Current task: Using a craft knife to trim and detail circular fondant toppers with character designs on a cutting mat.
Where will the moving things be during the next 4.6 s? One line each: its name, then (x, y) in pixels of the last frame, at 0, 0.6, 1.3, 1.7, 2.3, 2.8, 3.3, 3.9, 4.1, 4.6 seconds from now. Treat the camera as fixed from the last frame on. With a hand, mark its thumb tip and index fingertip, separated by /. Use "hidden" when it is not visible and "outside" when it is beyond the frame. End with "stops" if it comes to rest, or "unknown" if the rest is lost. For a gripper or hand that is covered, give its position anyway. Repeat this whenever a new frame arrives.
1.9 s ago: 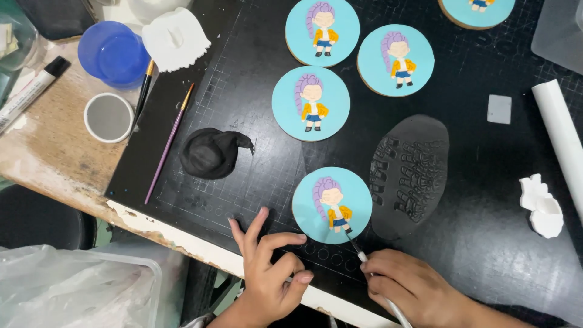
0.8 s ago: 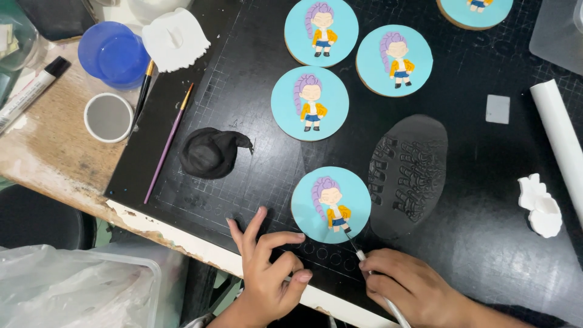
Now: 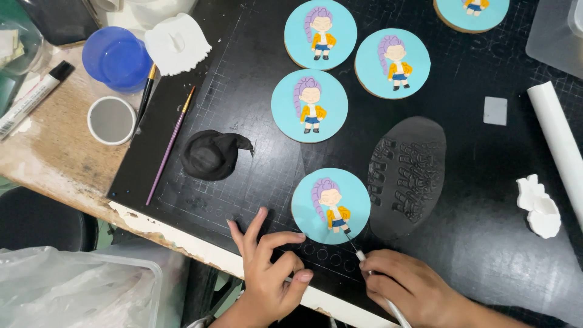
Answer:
silver craft knife: (378, 285) (402, 289) (382, 279) (397, 280) (455, 232) (448, 243) (426, 249) (414, 254) stops
left hand: (305, 267)/(296, 277) (325, 263)/(306, 256) (324, 249)/(304, 243) (297, 255)/(304, 253) (345, 257)/(311, 226) (345, 249)/(316, 219) (342, 250)/(319, 226) (343, 247)/(319, 229) stops
right hand: (365, 287)/(368, 277) (393, 295)/(404, 300) (358, 281)/(363, 261) (379, 285)/(378, 267) (428, 234)/(442, 220) (413, 243)/(429, 238) (393, 248)/(412, 245) (384, 252)/(401, 249) stops

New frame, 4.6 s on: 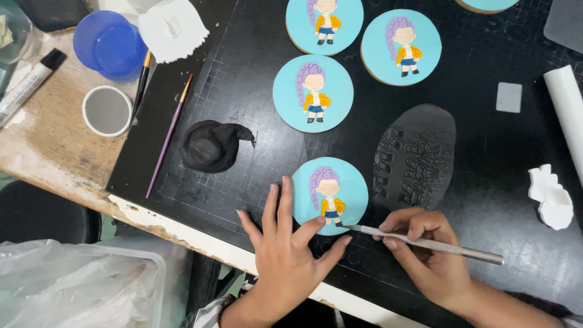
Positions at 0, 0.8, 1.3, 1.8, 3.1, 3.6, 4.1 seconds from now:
silver craft knife: (426, 243) (434, 238) (429, 240) (446, 267) (436, 247) (422, 261) (420, 261)
left hand: (347, 237)/(322, 223) (347, 238)/(322, 222) (347, 237)/(322, 222) (352, 240)/(341, 223) (348, 242)/(328, 218) (343, 241)/(319, 212) (340, 239)/(318, 213)
right hand: (394, 241)/(411, 237) (401, 236)/(418, 229) (396, 238)/(414, 233) (405, 257)/(428, 259) (394, 242)/(415, 228) (382, 252)/(409, 257) (379, 251)/(406, 266)

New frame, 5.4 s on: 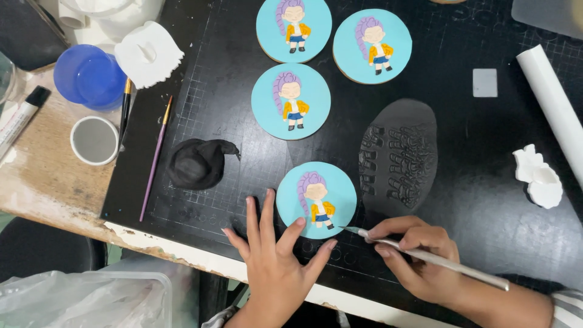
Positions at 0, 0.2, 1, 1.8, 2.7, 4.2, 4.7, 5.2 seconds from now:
silver craft knife: (424, 256) (393, 263) outside (507, 159) (484, 151) (466, 160) (466, 160) (486, 185)
left hand: (331, 243)/(304, 221) (330, 249)/(301, 217) (382, 312)/(379, 302) (346, 295)/(319, 314) (362, 287)/(337, 308) stops
right hand: (386, 249)/(405, 243) (375, 273)/(373, 268) outside (488, 153)/(478, 157) (434, 169)/(459, 140) (425, 173)/(437, 147) (426, 172)/(441, 150) (423, 178)/(453, 191)

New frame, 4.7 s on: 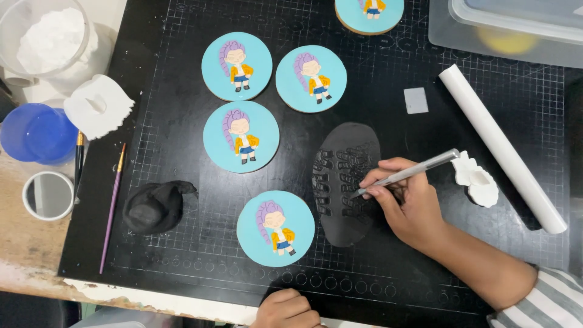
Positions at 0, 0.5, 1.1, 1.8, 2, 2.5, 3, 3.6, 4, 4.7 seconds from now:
silver craft knife: (404, 174) (422, 197) (417, 198) (417, 199) (417, 199) (420, 201) (421, 201) (418, 177) (402, 176) (393, 178)
left hand: (323, 307)/outside (325, 309)/outside (321, 309)/outside (322, 307)/outside (321, 307)/outside (319, 306)/outside (315, 303)/outside (328, 322)/outside stops
right hand: (373, 189)/(382, 168) (369, 196)/(395, 205) (366, 197)/(398, 208) (369, 195)/(398, 204) (369, 194)/(398, 204) (374, 194)/(396, 198) (374, 193)/(399, 202) (376, 187)/(385, 175) (360, 193)/(378, 167) (356, 194)/(369, 169)

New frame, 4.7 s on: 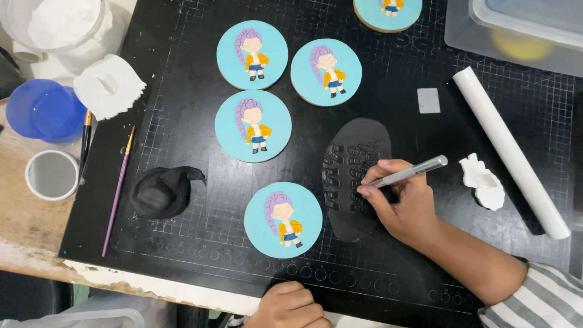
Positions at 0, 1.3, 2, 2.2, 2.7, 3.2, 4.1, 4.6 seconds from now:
silver craft knife: (404, 174) (398, 181) (388, 194) (386, 196) (385, 206) (384, 195) (381, 260) (378, 264)
right hand: (364, 189)/(381, 164) (374, 189)/(373, 178) (371, 201)/(372, 181) (371, 202)/(373, 183) (367, 205)/(366, 190) (368, 201)/(370, 183) (365, 247)/(363, 234) (370, 257)/(369, 254)

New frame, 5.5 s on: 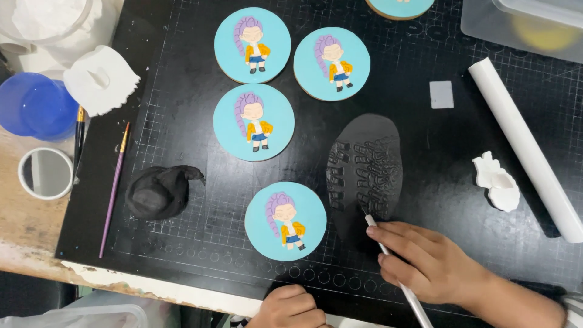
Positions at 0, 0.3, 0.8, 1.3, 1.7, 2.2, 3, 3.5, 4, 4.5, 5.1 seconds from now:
silver craft knife: (397, 269) (401, 270) (410, 269) (409, 270) (405, 269) (403, 269) (399, 266) (398, 267) (397, 264) (397, 270) (408, 278)
left hand: (331, 312)/outside (331, 313)/outside (332, 314)/outside (331, 315)/outside (330, 313)/outside (331, 314)/outside (331, 314)/outside (329, 309)/outside (337, 244)/(344, 208) (338, 229)/(352, 196) (337, 235)/(349, 201)
right hand: (378, 264)/(386, 259) (380, 262)/(391, 260) (388, 256)/(400, 259) (388, 257)/(400, 262) (384, 260)/(398, 264) (383, 257)/(396, 260) (382, 259)/(393, 259) (381, 260)/(392, 259) (383, 262)/(392, 258) (384, 263)/(390, 260) (398, 272)/(400, 274)

